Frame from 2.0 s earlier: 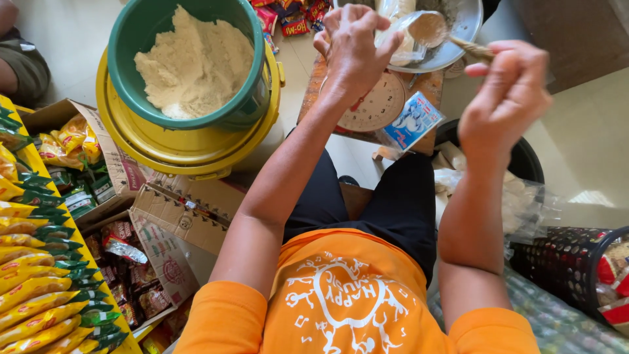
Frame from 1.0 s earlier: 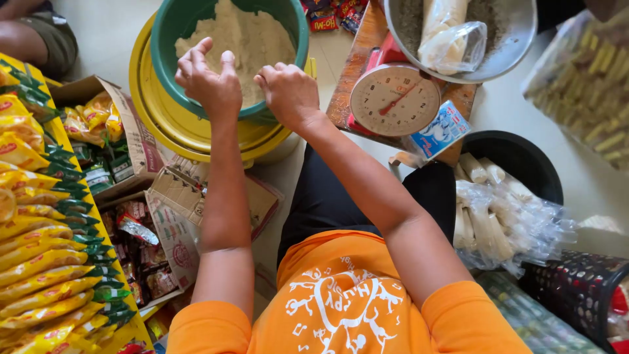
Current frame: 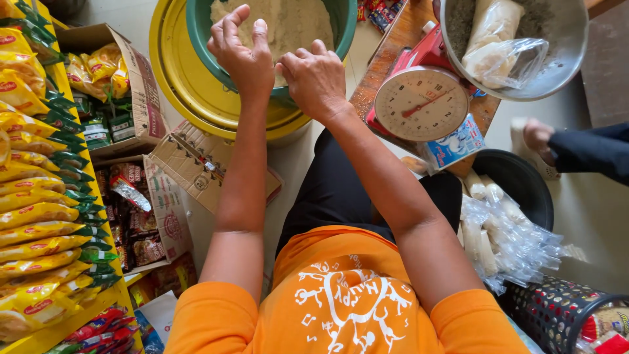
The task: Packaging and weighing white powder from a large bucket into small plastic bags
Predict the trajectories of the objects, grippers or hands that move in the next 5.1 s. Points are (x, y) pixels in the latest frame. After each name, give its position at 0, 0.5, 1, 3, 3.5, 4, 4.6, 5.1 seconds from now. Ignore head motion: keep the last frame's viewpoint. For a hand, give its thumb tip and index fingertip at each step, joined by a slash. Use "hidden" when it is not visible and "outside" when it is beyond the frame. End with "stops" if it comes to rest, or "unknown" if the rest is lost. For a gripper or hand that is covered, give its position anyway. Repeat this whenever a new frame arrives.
plastic bag filled with powder: (494, 43) (494, 43) (494, 43) hidden (552, 209) (558, 225) (489, 241) (473, 247)
right hand: (277, 64)/(287, 68) (299, 49)/(301, 51) (282, 82)/(290, 32) unknown

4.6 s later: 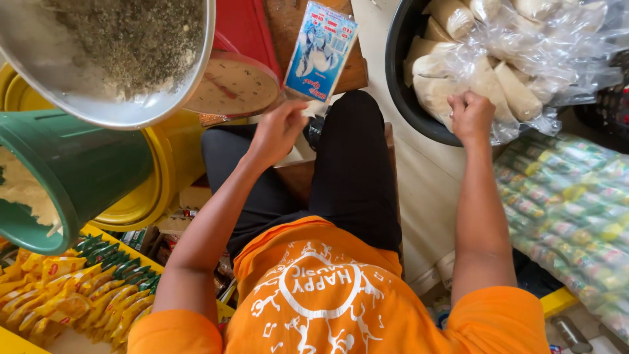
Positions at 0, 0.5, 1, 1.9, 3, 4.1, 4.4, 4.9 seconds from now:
blue and white pack of plastic bags: (320, 53) (320, 53) (320, 53) (320, 53) (320, 53) (320, 53) (319, 57) (356, 109)
left hand: (307, 121)/(309, 106) (259, 153)/(259, 146) (259, 158)/(258, 152) (266, 164)/(264, 156) (270, 163)/(266, 156) (301, 107)/(301, 108) (307, 98)/(307, 102) (323, 129)/(324, 130)
right hand: (450, 96)/(453, 107) (438, 111)/(440, 113) (436, 98)/(434, 99) (455, 118)/(455, 118) (480, 86)/(487, 99) (350, 122)/(373, 94) (341, 149)/(348, 121) (379, 136)/(330, 121)

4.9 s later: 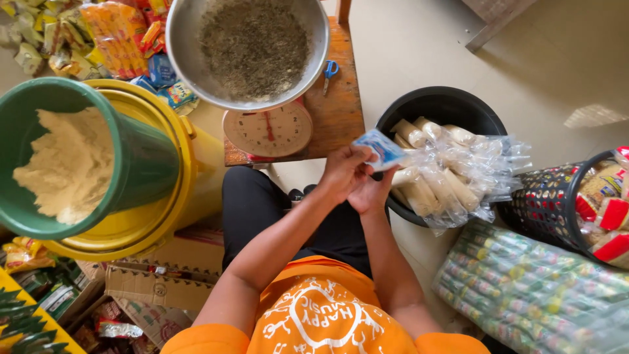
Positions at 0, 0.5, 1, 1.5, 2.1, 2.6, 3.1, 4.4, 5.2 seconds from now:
blue and white pack of plastic bags: (381, 150) (358, 172) (328, 185) (321, 193) (299, 198) (349, 148) (334, 127) (314, 146) (314, 146)
small clear plastic bag: hidden hidden hidden hidden (283, 236) (212, 283) (207, 247) (267, 259) (259, 277)
left hand: (368, 150)/(368, 152) (341, 185)/(343, 183) (320, 224)/(323, 217) (306, 218)/(304, 219) (291, 254)/(286, 254) (194, 266)/(199, 262) (207, 250)/(211, 247) (264, 244)/(261, 246) (252, 251)/(256, 247)
right hand: (401, 165)/(362, 157) (392, 169)/(337, 145) (356, 168)/(315, 159) (341, 172)/(312, 168) (306, 182)/(295, 184) (347, 139)/(344, 140) (331, 143)/(348, 130) (273, 235)/(281, 239) (270, 246)/(290, 263)

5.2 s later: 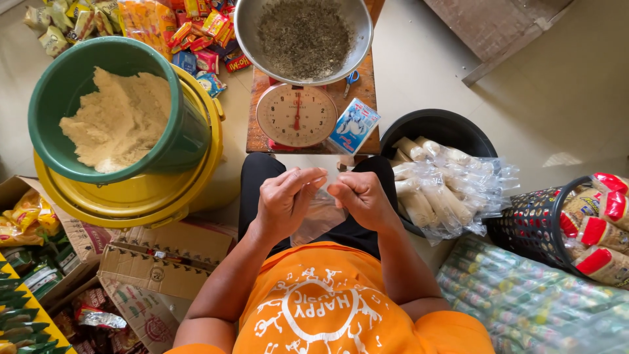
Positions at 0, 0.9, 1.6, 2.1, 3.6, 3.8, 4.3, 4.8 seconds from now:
small clear plastic bag: (319, 209) (330, 201) (316, 194) (304, 150) (316, 162) (332, 163) (311, 156) (310, 154)
left hand: (320, 180)/(325, 176) (333, 173)/(340, 166) (326, 159)/(321, 137) (320, 159)/(313, 156) (311, 155)/(312, 146) (326, 170)/(322, 160) (303, 156)/(300, 137) (297, 148)/(293, 131)
right hand: (330, 185)/(343, 205) (336, 185)/(344, 200) (331, 170)/(334, 177) (329, 161)/(328, 166) (322, 166)/(336, 157) (338, 144)/(349, 140) (316, 158)/(330, 147) (304, 163)/(321, 150)

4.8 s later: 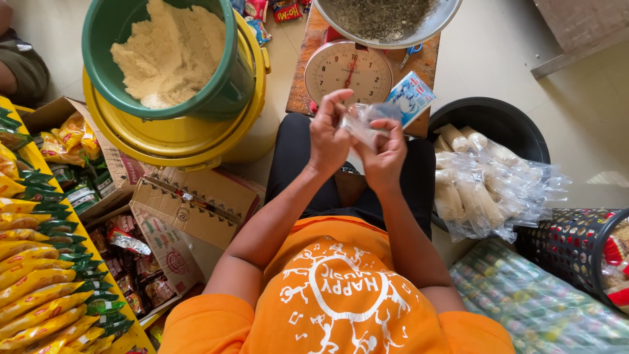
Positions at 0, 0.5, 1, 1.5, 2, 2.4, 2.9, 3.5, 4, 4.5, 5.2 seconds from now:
small clear plastic bag: (364, 126) (372, 133) (395, 130) (374, 110) (366, 112) (360, 108) (333, 94) (168, 43) (122, 49) (115, 33) (149, 28)
left hand: (351, 117)/(352, 98) (360, 115)/(359, 93) (393, 163)/(404, 151) (364, 119)/(368, 122) (357, 116)/(362, 119) (351, 115)/(356, 117) (328, 107)/(328, 88) (172, 56)/(168, 49) (117, 67)/(108, 44) (112, 49)/(101, 29) (149, 45)/(122, 20)
right hand: (356, 134)/(376, 123) (372, 126)/(392, 117) (406, 114)/(441, 108) (378, 134)/(400, 120) (379, 109)/(396, 96) (366, 96)/(391, 82) (336, 105)/(350, 68) (248, 111)/(257, 109) (167, 95)/(169, 91) (157, 29)/(164, 43) outside

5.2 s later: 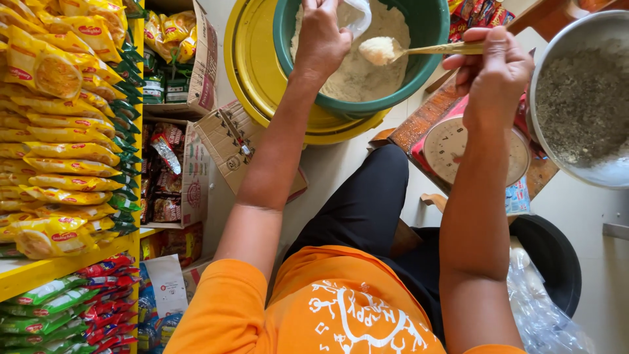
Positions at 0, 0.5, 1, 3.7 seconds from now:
gold spoon: (428, 50) (435, 43) (393, 39) (431, 42)
small clear plastic bag: (356, 17) (370, 28) (376, 33) (355, 32)
left hand: (343, 31)/outside (364, 53)/(364, 36) (369, 58)/(371, 34) (347, 32)/(347, 10)
right hand: (500, 28)/(466, 39) (505, 25)/(472, 32) (411, 49)/(401, 46) (517, 27)/(486, 36)

